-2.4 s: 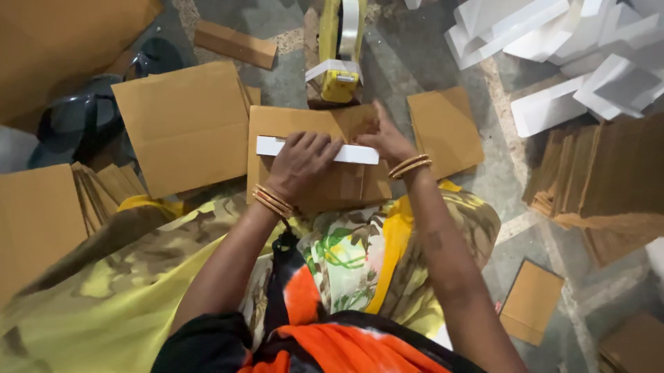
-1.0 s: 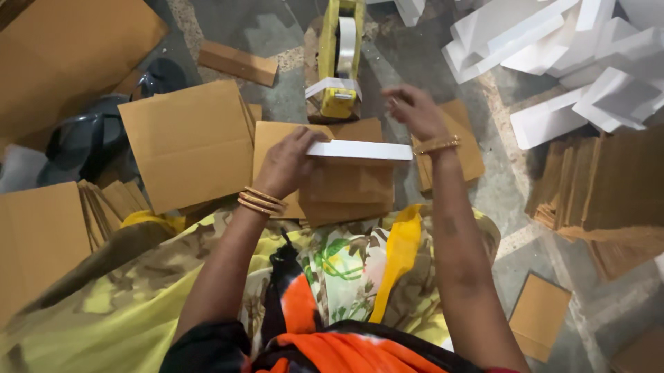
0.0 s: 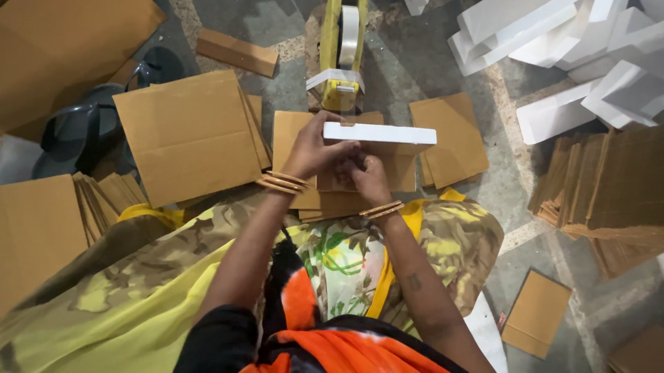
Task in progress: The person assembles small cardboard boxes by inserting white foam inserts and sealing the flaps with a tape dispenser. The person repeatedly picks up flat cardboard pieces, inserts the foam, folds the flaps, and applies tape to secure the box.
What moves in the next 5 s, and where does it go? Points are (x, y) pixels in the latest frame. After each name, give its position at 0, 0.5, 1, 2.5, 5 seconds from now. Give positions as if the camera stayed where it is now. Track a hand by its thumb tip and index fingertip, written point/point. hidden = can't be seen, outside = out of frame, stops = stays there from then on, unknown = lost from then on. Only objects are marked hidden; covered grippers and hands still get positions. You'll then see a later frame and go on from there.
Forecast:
white foam corner piece lined with cardboard: (376, 148) (371, 155) (370, 154) (338, 148) hidden
left hand: (351, 146)/(338, 125) (346, 155)/(339, 128) (345, 153)/(340, 126) (310, 152)/(306, 124) (262, 166)/(254, 131)
right hand: (343, 164)/(339, 162) (372, 127)/(382, 101) (345, 113)/(352, 74) (385, 133)/(393, 116) unknown

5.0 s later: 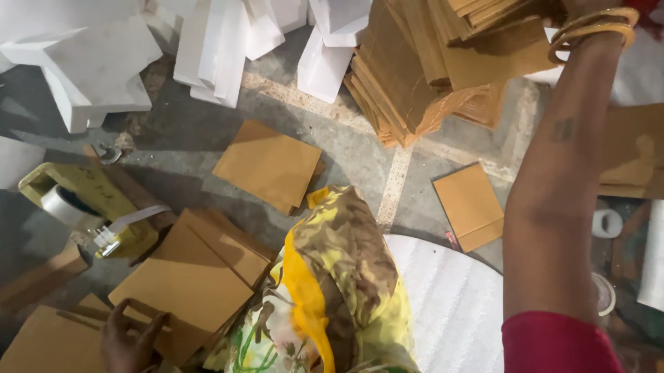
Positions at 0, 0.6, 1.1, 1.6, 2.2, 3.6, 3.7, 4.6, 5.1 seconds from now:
bundle of small brown cardboard sheets: hidden (444, 8) (199, 228) (267, 164) (263, 154) (227, 193) stops
white L-shaped foam piece: hidden hidden hidden hidden hidden (186, 52) (190, 81) (258, 199) (288, 188)
flat brown cardboard sheet: (182, 285) (182, 285) (182, 285) (182, 285) (182, 285) (197, 281) (204, 291) (200, 265) (199, 271)
left hand: (164, 322)/(128, 305) (146, 294)/(118, 284) (197, 242)/(182, 226) (278, 191)/(226, 154) (279, 184)/(262, 175) (161, 285)/(117, 282) (160, 285)/(116, 283) (139, 281)/(133, 280) (122, 292)/(112, 287)

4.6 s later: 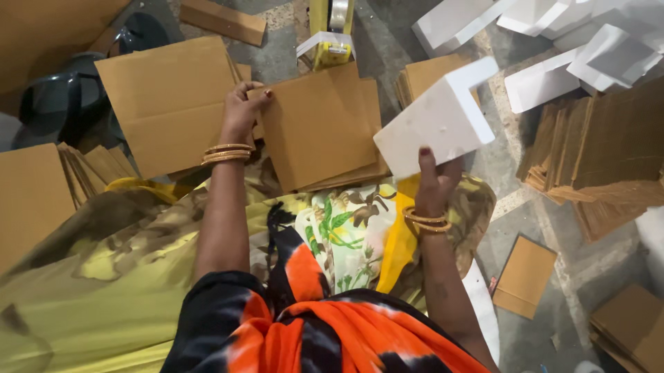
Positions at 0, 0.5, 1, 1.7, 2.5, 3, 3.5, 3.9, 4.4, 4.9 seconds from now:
white L-shaped foam piece: (436, 122) (457, 136) (464, 141) (451, 135) (439, 141) (369, 135) (333, 149) (322, 136) (336, 141) (337, 132)
flat brown cardboard sheet: (316, 126) (323, 129) (334, 143) (328, 131) (317, 168) (305, 156) (339, 176) stops
left hand: (268, 94)/(264, 89) (269, 89)/(265, 78) (316, 135)/(318, 113) (274, 128)/(272, 119) (337, 145)/(348, 122) (332, 97)/(333, 76) (343, 124)/(334, 110) (324, 132)/(327, 114) (325, 129)/(316, 91) (318, 119)/(301, 97)
right hand: (424, 150)/(439, 135) (453, 159)/(469, 146) (473, 158)/(479, 146) (452, 155)/(462, 141) (444, 159)/(452, 146) (379, 183)/(388, 163) (316, 187)/(308, 148) (333, 165)/(341, 139) (363, 141)/(375, 122) (361, 125)/(375, 103)

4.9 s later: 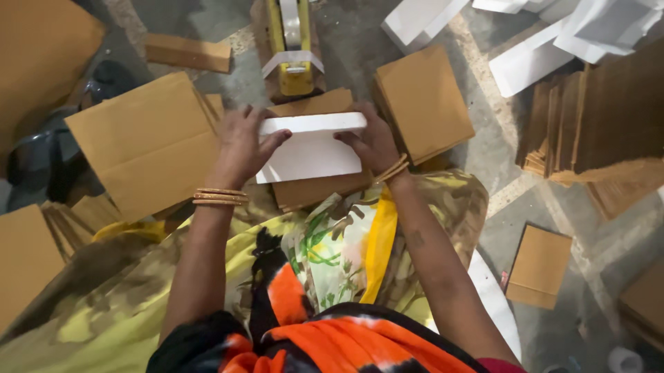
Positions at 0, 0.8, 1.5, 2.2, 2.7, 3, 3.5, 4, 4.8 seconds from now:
white L-shaped foam piece: (312, 145) (314, 144) (312, 142) (319, 111) (323, 112) (326, 118) (318, 112) (298, 121) (300, 122)
small creased brown cardboard sheet: hidden (426, 100) (422, 88) (315, 156) (315, 156) (313, 162) (304, 155) stops
left hand: (291, 136)/(272, 116) (307, 139)/(291, 117) (307, 139)/(291, 118) (298, 124)/(295, 112) (297, 134)/(294, 117) (300, 123)/(300, 121) (282, 155)/(287, 128) (283, 136)/(285, 116) (269, 149)/(254, 112)
right hand: (336, 136)/(347, 111) (399, 132)/(422, 90) (393, 135)/(453, 68) (324, 185)/(312, 169) (324, 187)/(303, 171) (325, 203)/(300, 187) (318, 191)/(298, 176) (313, 182)/(296, 156) (330, 136)/(340, 106)

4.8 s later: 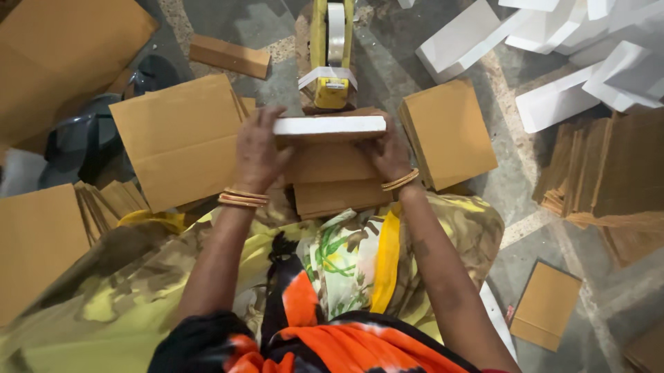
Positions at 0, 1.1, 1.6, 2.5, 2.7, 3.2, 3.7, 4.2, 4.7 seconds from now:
white L-shaped foam piece: (329, 126) (310, 124) (306, 122) (318, 124) (319, 122) (321, 123) (316, 119) (321, 119) (315, 122)
flat brown cardboard sheet: (337, 195) (332, 194) (326, 190) (319, 191) (322, 188) (314, 183) stops
left hand: (296, 149)/(287, 112) (300, 135)/(304, 116) (295, 130)/(304, 106) (307, 127)/(311, 111) (311, 129)/(313, 114) (310, 125)/(315, 112) (305, 127)/(311, 112) stops
right hand: (355, 143)/(368, 115) (365, 162)/(375, 148) (362, 168)/(369, 153) (359, 181)/(359, 164) (367, 173)/(363, 156) (341, 62)/(341, 72) (353, 145)/(353, 142) (364, 134)/(372, 106) (347, 95)/(358, 66)

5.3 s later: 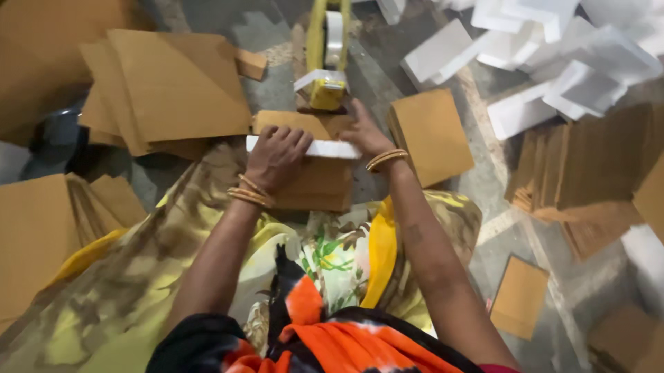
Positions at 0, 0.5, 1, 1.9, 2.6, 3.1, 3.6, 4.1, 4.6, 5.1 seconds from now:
white L-shaped foam piece: (313, 148) (318, 150) (314, 148) (338, 143) (359, 138) (359, 142) (350, 141) (352, 139) (352, 153) (350, 157)
small creased brown cardboard sheet: (313, 176) (317, 176) (313, 177) (339, 172) (358, 168) (360, 170) (347, 170) (345, 168) (347, 189) (343, 187)
left hand: (304, 156)/(305, 142) (317, 160)/(316, 143) (296, 159)/(295, 137) (301, 154)/(304, 136) (312, 153)/(320, 129) (323, 153)/(318, 131) (318, 156)/(315, 132) (320, 154)/(317, 129) (326, 173)/(325, 140) (320, 170)/(319, 144)
right hand: (339, 136)/(354, 102) (350, 144)/(356, 127) (353, 172)/(348, 142) (340, 89)/(336, 93) (323, 167)/(319, 161) (322, 168)/(318, 164) (336, 117)/(347, 86) (326, 117)/(335, 80) (327, 130)/(328, 99) (326, 122)/(337, 100)

